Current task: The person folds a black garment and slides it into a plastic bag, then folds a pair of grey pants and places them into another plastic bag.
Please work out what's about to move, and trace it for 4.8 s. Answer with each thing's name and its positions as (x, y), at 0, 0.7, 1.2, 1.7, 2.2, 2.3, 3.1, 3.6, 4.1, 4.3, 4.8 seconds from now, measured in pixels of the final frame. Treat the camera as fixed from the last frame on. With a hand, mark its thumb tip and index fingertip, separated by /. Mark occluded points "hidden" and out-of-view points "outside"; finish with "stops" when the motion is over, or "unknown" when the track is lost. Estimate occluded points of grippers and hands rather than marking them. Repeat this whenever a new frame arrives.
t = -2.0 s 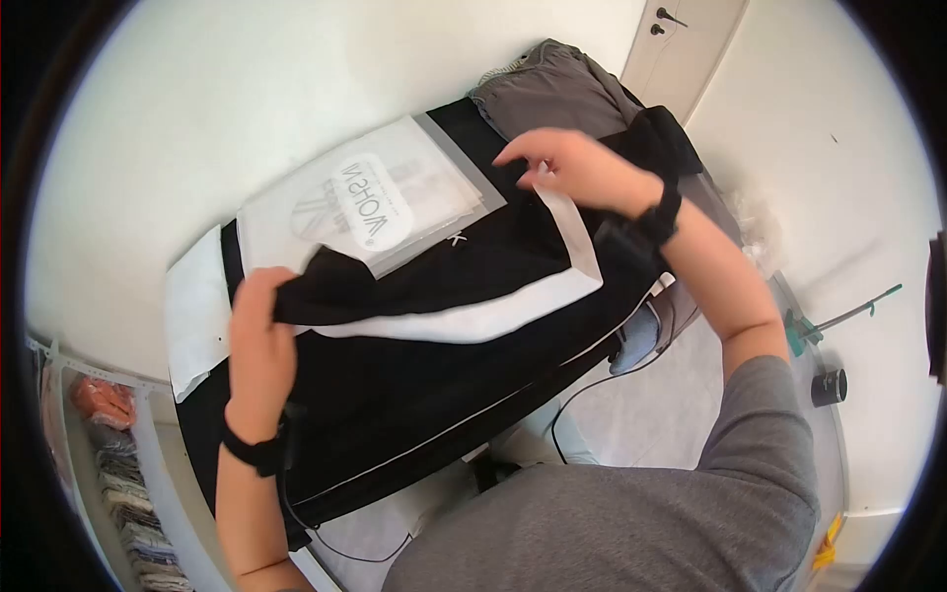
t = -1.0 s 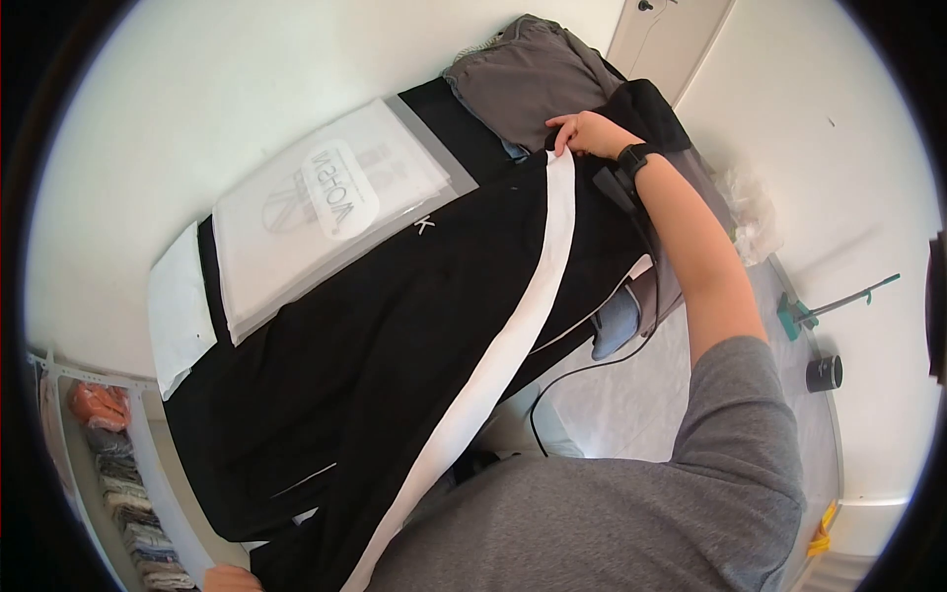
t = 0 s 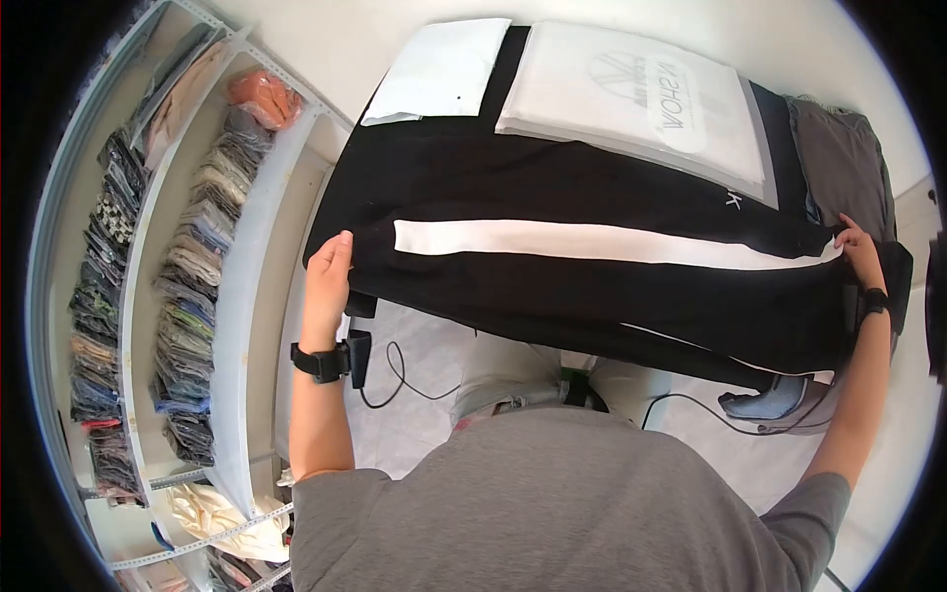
black pants with white stripe: (651, 266) (671, 275) (710, 261) (717, 266) (710, 271) (716, 269) (707, 272) (695, 272) (728, 276) (745, 279) (716, 284)
left hand: (349, 239)/(361, 243) (187, 272)/(213, 230) (378, 159)/(380, 171) (375, 157)/(377, 164) (373, 154)/(370, 153) (383, 142)/(376, 132) (698, 278)/(712, 279) (645, 285)/(690, 239) (441, 266)/(427, 209) (455, 269)/(444, 206) (652, 284)/(700, 231)
right hand: (845, 248)/(841, 248) (843, 249)/(839, 249) (843, 250)/(837, 249) (841, 246)/(840, 252) (833, 243)/(842, 257) (834, 247)/(841, 251) (795, 217)/(794, 218) (763, 251)/(780, 224) (892, 275)/(899, 290) (915, 279)/(917, 280) (796, 382)/(798, 376)

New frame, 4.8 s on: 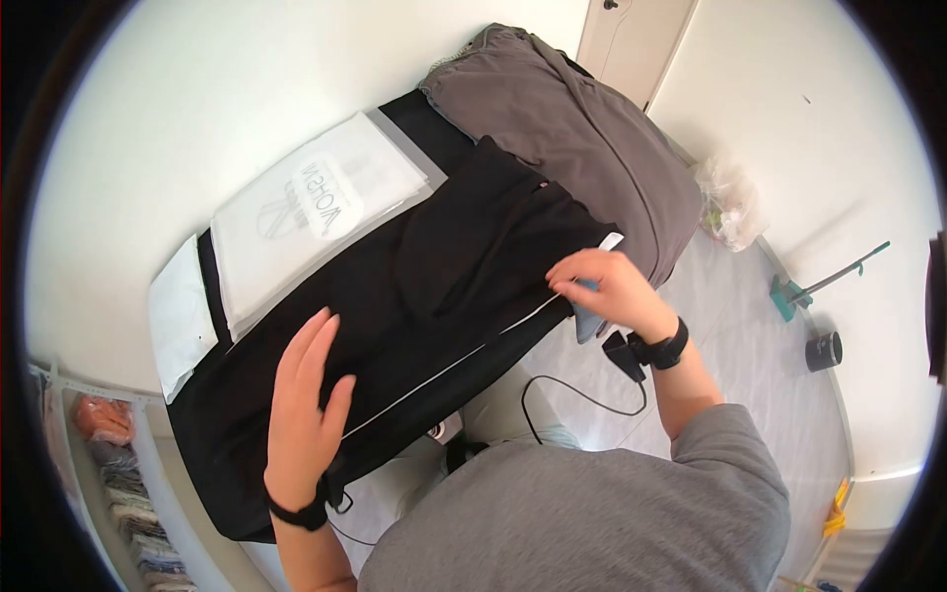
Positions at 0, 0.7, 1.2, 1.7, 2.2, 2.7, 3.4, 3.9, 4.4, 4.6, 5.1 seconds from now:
black pants with white stripe: (414, 314) (453, 285) (436, 292) (425, 304) (426, 308) (436, 301) (407, 316) (341, 363) (336, 360) (330, 366) (322, 363)
left hand: (344, 381)/(330, 320) (409, 218)/(412, 203) (444, 296)/(447, 273) (438, 289)/(429, 279) (430, 289)/(419, 274) (437, 293)/(434, 270) (408, 334)/(407, 282) (217, 471)/(196, 480) (204, 427)/(217, 464) (199, 426)/(220, 439) (169, 420)/(186, 404)
right hand: (559, 291)/(557, 285) (554, 258)/(547, 243) (519, 290)/(512, 268) (510, 320)/(504, 309) (610, 236)/(612, 224) (617, 241)/(622, 225) (494, 288)/(484, 243) (413, 348)/(392, 299) unknown

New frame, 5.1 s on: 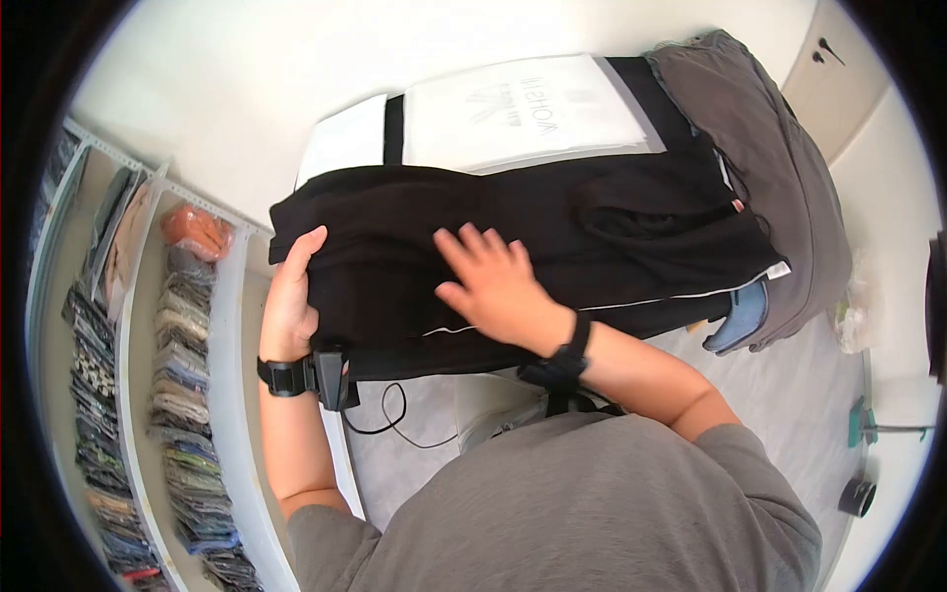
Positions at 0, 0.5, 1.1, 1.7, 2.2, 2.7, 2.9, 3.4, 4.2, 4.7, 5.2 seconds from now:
black pants with white stripe: (518, 244) (608, 242) (595, 244) (561, 236) (566, 229) (573, 235) (572, 238) (597, 241) (581, 272) (642, 244) (646, 248)
left hand: (319, 227)/(341, 223) (574, 191)/(543, 186) (518, 339)/(516, 278) (422, 194)/(433, 177) (463, 164)/(475, 178) (463, 164)/(461, 182) (462, 183)/(458, 191) (454, 233)/(453, 252) (470, 242)/(480, 216) (662, 284)/(673, 228) (668, 315)/(680, 255)
right hand: (446, 295)/(447, 237) (601, 186)/(567, 200) (569, 217)/(565, 195) (579, 225)/(579, 181) (584, 245)/(582, 190) (594, 226)/(594, 200) (594, 223)/(595, 196) (589, 253)/(598, 202) (538, 300)/(525, 252) (642, 261)/(596, 267) (652, 280)/(607, 282)

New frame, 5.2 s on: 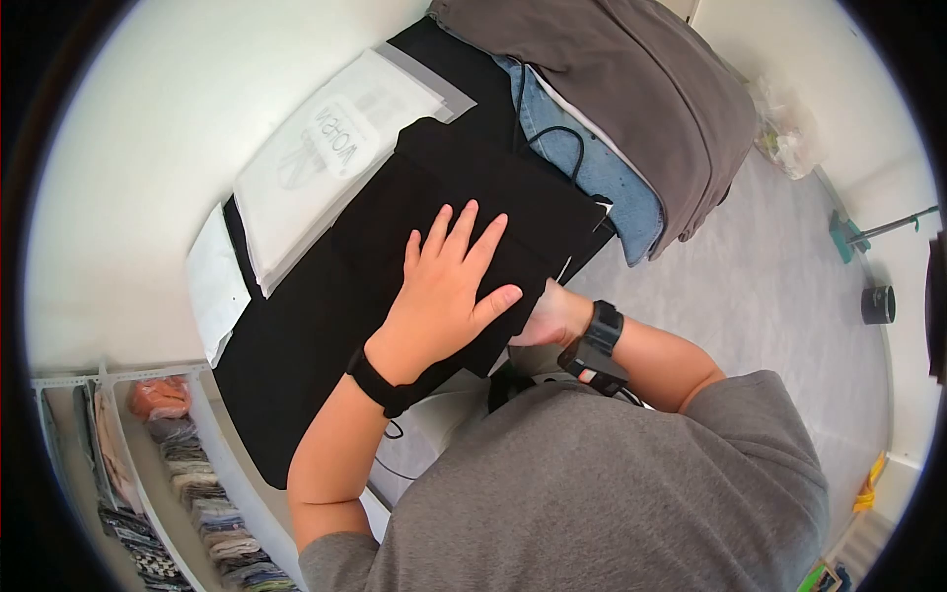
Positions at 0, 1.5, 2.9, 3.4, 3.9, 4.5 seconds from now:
black pants with white stripe: (466, 229) (460, 242) (471, 236) (457, 231) (452, 239) (504, 277)
left hand: (515, 292)/(498, 220) (465, 330)/(478, 270) (515, 314)/(527, 262) (524, 335)/(548, 282) (352, 277)/(375, 269) (418, 430)/(404, 393)
right hand: (499, 252)/(457, 279) (484, 331)/(495, 341) (586, 240)/(550, 220) (591, 253)/(542, 219) (505, 271)/(479, 231) (509, 294)/(481, 258)

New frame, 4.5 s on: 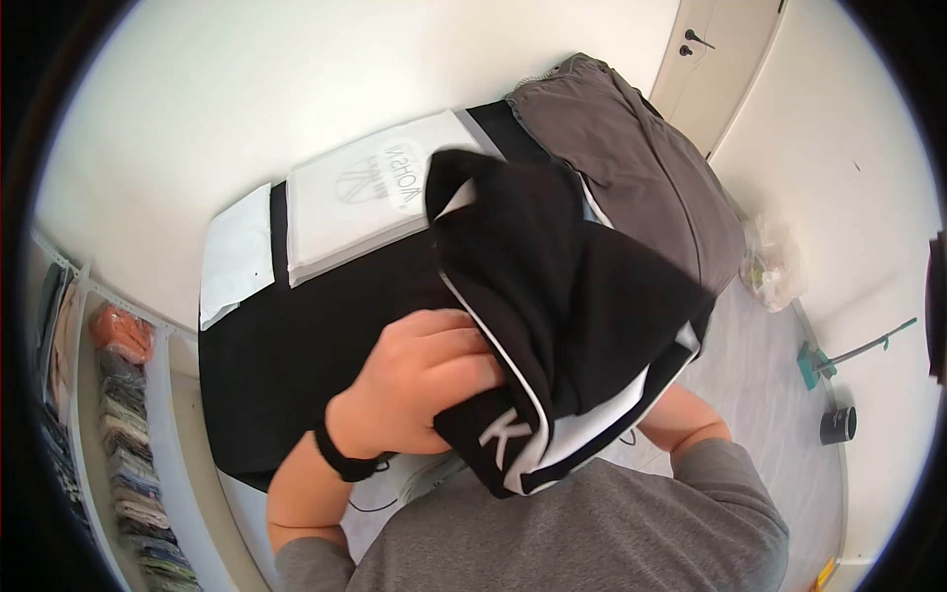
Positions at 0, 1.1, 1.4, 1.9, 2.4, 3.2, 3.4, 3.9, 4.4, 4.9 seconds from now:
black pants with white stripe: (555, 318) (450, 314) (456, 315) (458, 311) (461, 314) (461, 313) (459, 313) (441, 314) stops
left hand: (484, 405)/(497, 362) (430, 387)/(435, 350) (387, 356)/(372, 320) (390, 358)/(377, 317) unknown
right hand: (533, 345)/(522, 310) (496, 241)/(493, 253) (486, 208)/(493, 202) (479, 203)/(473, 208) (471, 230)/(466, 206) (515, 198)/(512, 180) (519, 166)/(512, 151) (483, 314)/(453, 311) (458, 323)/(417, 307) (500, 347)/(469, 310)

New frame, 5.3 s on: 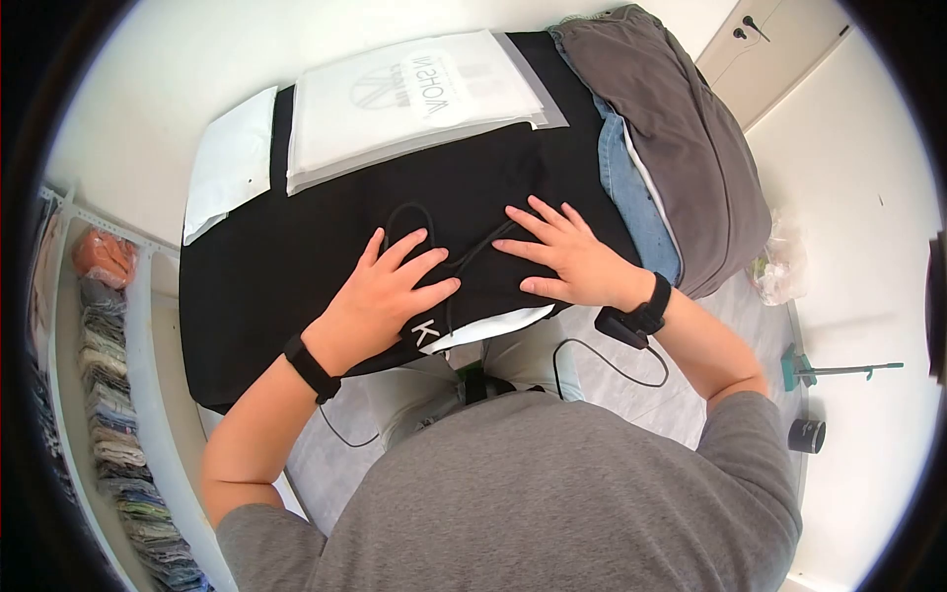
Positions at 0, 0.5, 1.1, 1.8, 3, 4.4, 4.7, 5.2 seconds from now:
black pants with white stripe: (471, 240) (465, 233) (432, 202) (426, 205) (502, 206) (693, 237) (703, 250) (705, 265)
translucent printed plastic bag: (422, 99) (422, 99) (422, 99) (422, 99) (422, 99) (470, 143) (482, 142) (478, 149)
left hand: (400, 318)/(454, 286) (411, 284)/(424, 241) (392, 202)/(390, 178) (381, 220)/(342, 205) (475, 230)/(444, 171) (420, 231)/(431, 193) (470, 284)/(497, 260) (478, 275)/(483, 251)
right hand: (522, 293)/(501, 246) (506, 315)/(483, 255) (481, 181)/(443, 169) (473, 194)/(460, 185) (512, 256)/(508, 203) (702, 273)/(674, 249) (707, 282)/(681, 259) (704, 297)/(673, 277)

